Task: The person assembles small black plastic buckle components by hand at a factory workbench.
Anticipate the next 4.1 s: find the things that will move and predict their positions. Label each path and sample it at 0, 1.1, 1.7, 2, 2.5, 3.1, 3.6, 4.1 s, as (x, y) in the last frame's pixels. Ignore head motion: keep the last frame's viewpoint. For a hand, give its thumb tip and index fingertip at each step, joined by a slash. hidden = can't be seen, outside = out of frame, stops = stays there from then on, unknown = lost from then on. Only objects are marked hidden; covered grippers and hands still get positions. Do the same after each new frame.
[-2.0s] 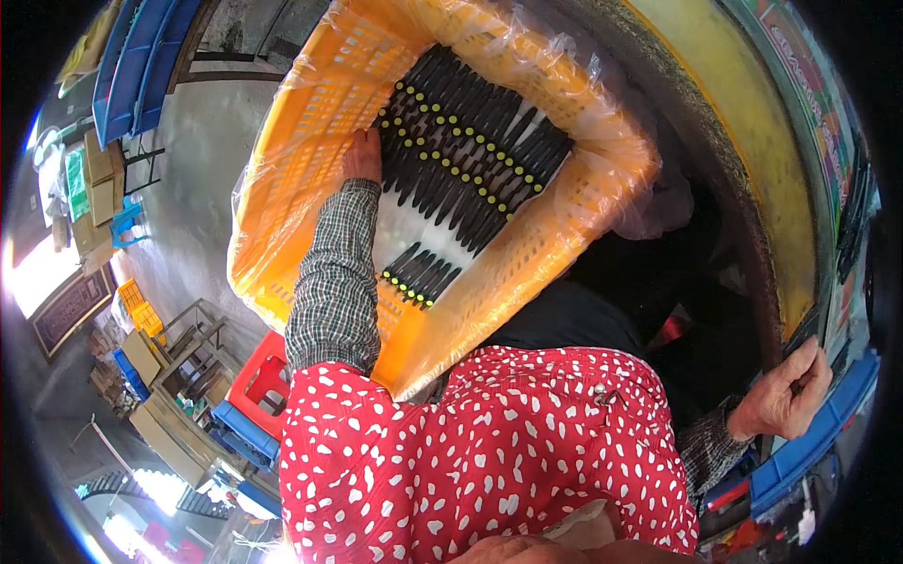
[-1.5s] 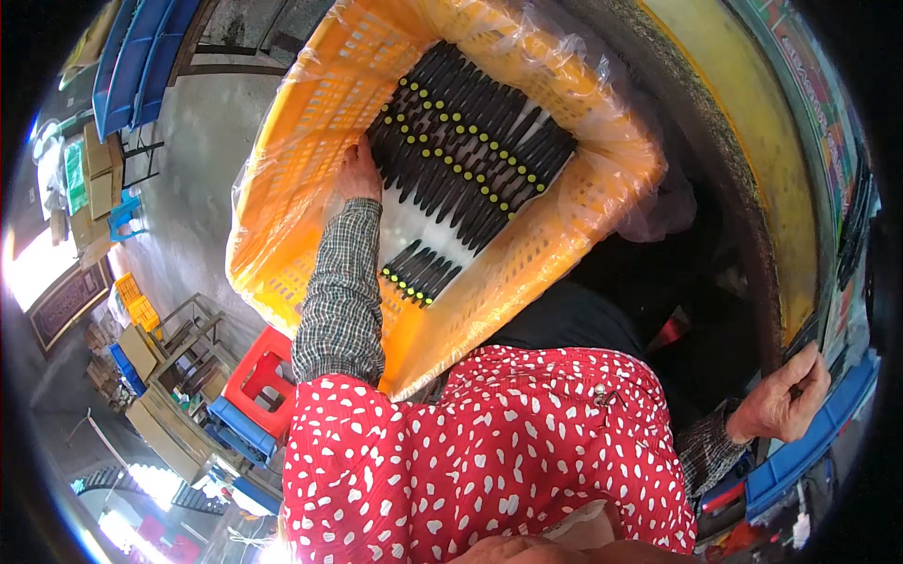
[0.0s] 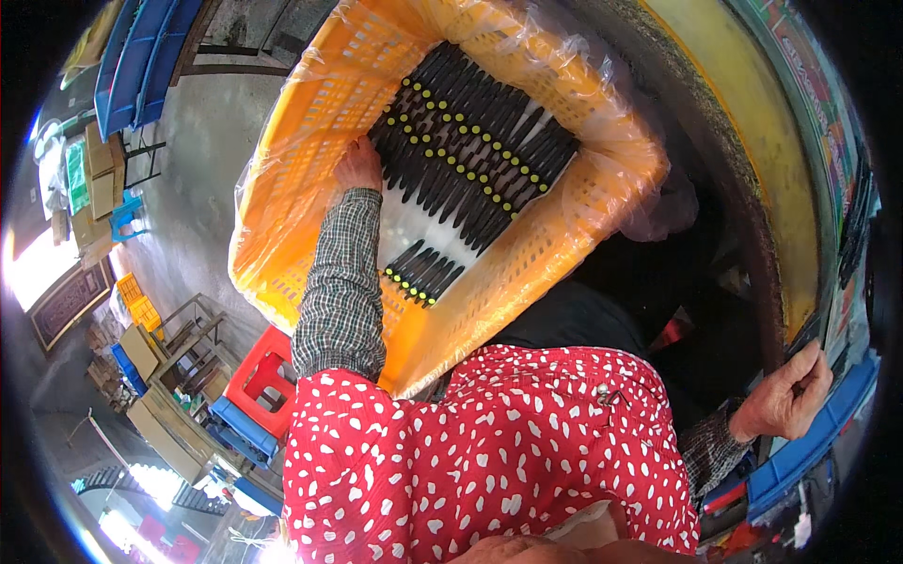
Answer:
black plastic clip with yellow dot: hidden hidden (379, 174) (398, 197) (399, 202) stops
left hand: (366, 149)/(361, 143) (377, 147)/(363, 148) (384, 185)/(375, 183) (393, 216)/(385, 210) (418, 170)/(396, 144) (394, 148)/(382, 127) (393, 153)/(380, 131) unknown

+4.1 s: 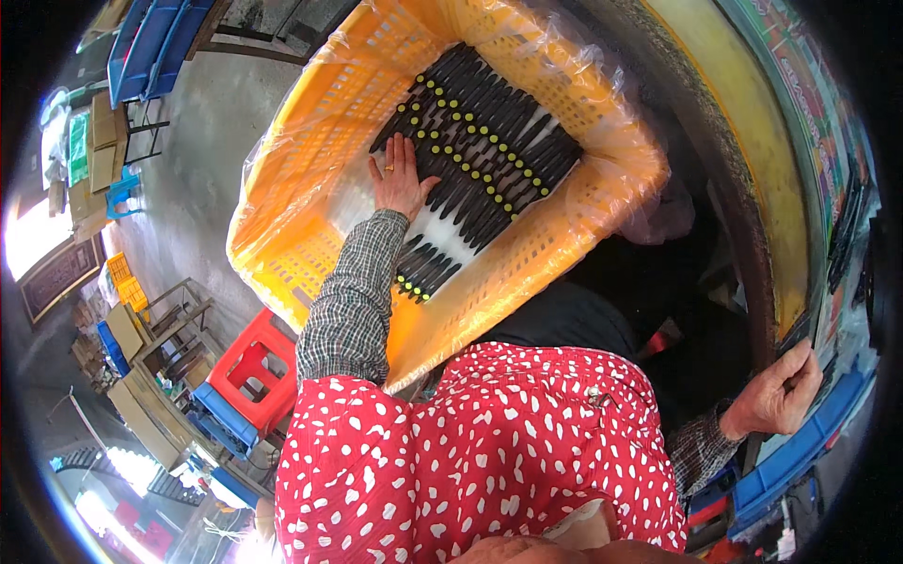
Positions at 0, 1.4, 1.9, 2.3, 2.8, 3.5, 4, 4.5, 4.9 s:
black plastic clip with yellow dot: (406, 204) (406, 204) (406, 204) (406, 204) (406, 204) (406, 204) (406, 199) (404, 193) (380, 185)
right hand: (806, 342)/(808, 345) (801, 332)/(806, 335) (801, 330)/(806, 335) (802, 332)/(806, 337) (801, 333)/(806, 337) (801, 331)/(805, 335) (800, 322)/(804, 326) (796, 309)/(801, 315) (795, 304)/(800, 310)

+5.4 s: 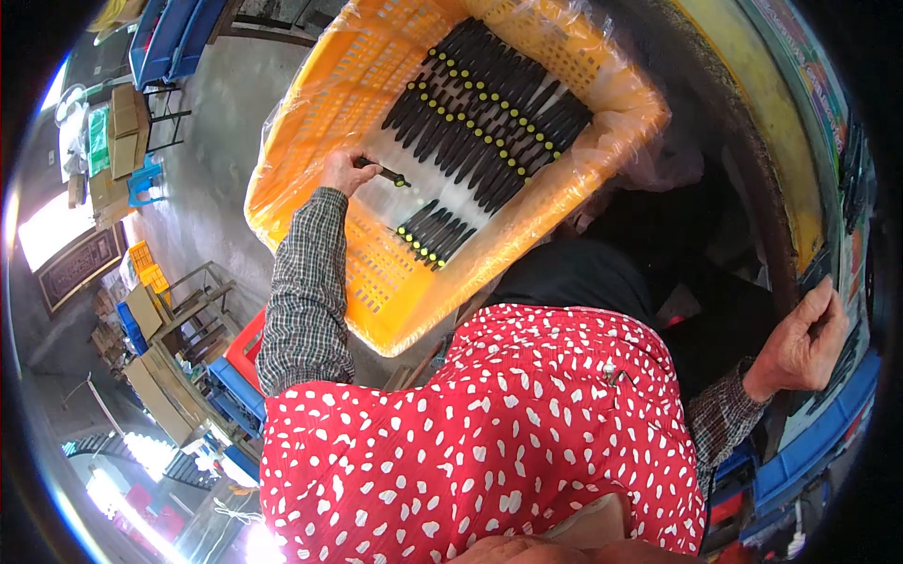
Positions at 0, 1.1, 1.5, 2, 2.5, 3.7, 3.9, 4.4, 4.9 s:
black plastic clip with yellow dot: (384, 172) (413, 204) (415, 208) (414, 206) (408, 215) hidden hidden hidden hidden
curved black plastic clip half: hidden hidden hidden hidden hidden hidden (833, 105) (816, 72) hidden
left hand: (378, 170)/(373, 168) (408, 209)/(406, 201) (401, 217)/(400, 208) (400, 217)/(398, 209) (402, 195)/(397, 195) (839, 120)/(818, 86) (838, 117)/(811, 72) (822, 81)/(798, 56) unknown
right hand: (824, 278)/(828, 285) (829, 284)/(833, 287) (826, 278)/(830, 283) (824, 270)/(827, 276) (797, 264)/(806, 276) (814, 370)/(818, 381) (822, 397)/(823, 406) (835, 394)/(831, 397) (834, 392)/(831, 399)

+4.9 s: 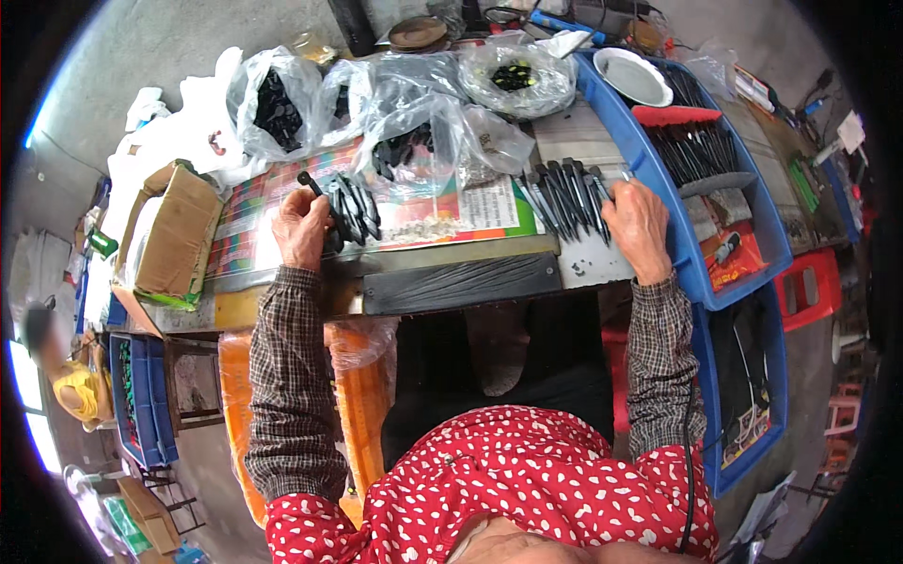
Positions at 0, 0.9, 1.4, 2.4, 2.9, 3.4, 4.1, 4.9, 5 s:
curved black plastic clip half: (316, 195) (316, 200) (314, 195) (362, 98) (360, 90) (352, 108) (323, 113) (318, 196) (324, 219)
pointed black plastic clip half: (602, 189) (609, 178) (570, 182) (500, 222) stops
left hand: (325, 196)/(323, 200) (316, 190)/(318, 195) (311, 183)/(323, 178) (356, 103)/(359, 91) (362, 99)/(352, 90) (355, 116)/(353, 101) (334, 110)/(329, 108) (346, 196)/(352, 188) (352, 221)/(358, 216)
right hand: (612, 198)/(622, 202) (622, 193)/(627, 188) (560, 204)/(562, 201) (484, 234)/(505, 245) (480, 245)/(503, 250) (480, 245)/(501, 248) (484, 235)/(498, 243) (479, 249)/(493, 246) (479, 255)/(496, 252)

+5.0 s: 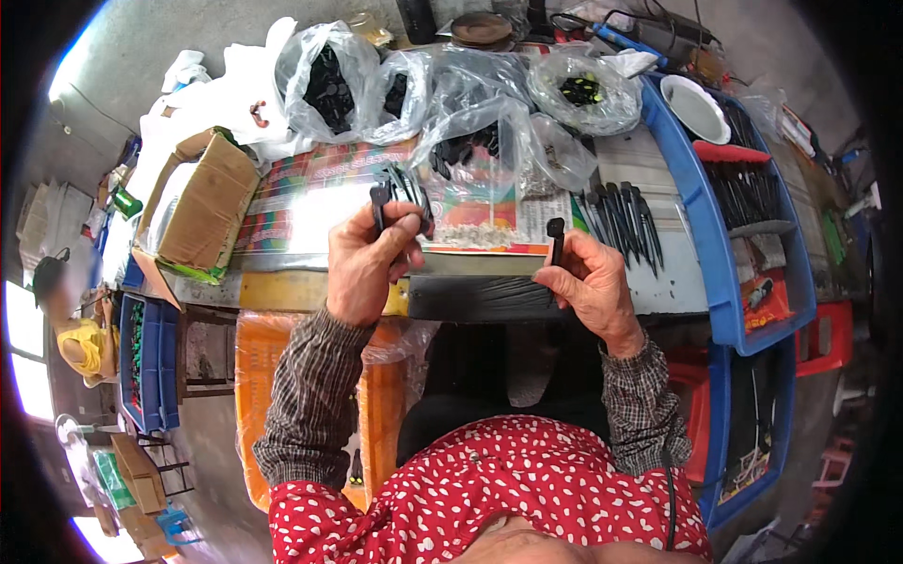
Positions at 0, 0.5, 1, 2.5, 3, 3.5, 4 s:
curved black plastic clip half: (380, 213) (444, 305) (436, 331) (437, 336) stops
pointed black plastic clip half: (556, 248) (521, 325) (494, 358) (485, 362) (482, 363) stops
left hand: (410, 220)/(416, 215) (480, 317)/(484, 305) (469, 339)/(473, 330) (465, 346)/(469, 336) stops
right hand: (537, 273)/(551, 272) (507, 353)/(515, 333) (489, 379)/(493, 364) (479, 382)/(487, 372) (476, 382)/(485, 371) (475, 383)/(483, 375) (479, 387)/(482, 382)

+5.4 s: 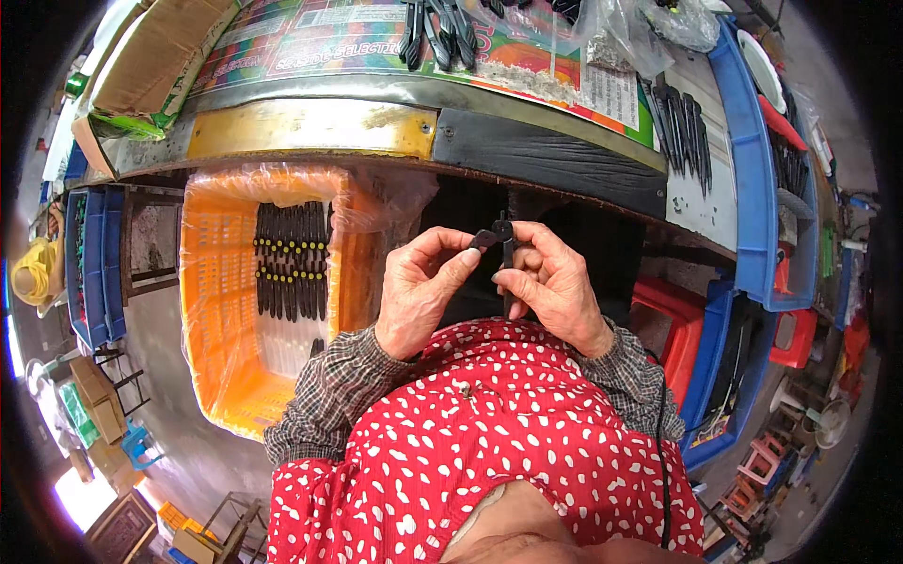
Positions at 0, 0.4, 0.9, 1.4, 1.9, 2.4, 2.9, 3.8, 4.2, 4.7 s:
curved black plastic clip half: (478, 245) (496, 244) (498, 245) (497, 246) (497, 246) (501, 253) (505, 261) (526, 239) (531, 226) (496, 198)
pointed black plastic clip half: (508, 252) (507, 254) (508, 255) (505, 254) (505, 254) (508, 252) (513, 253) (533, 233) (542, 219) (516, 215)
left hand: (475, 257)/(478, 249) (491, 256)/(495, 251) (496, 254)/(499, 252) (496, 258)/(495, 255) (496, 257)/(495, 254) (499, 263)/(498, 261) (510, 276)/(505, 271) (528, 250)/(529, 247) (530, 233)/(532, 232) (495, 208)/(501, 205)

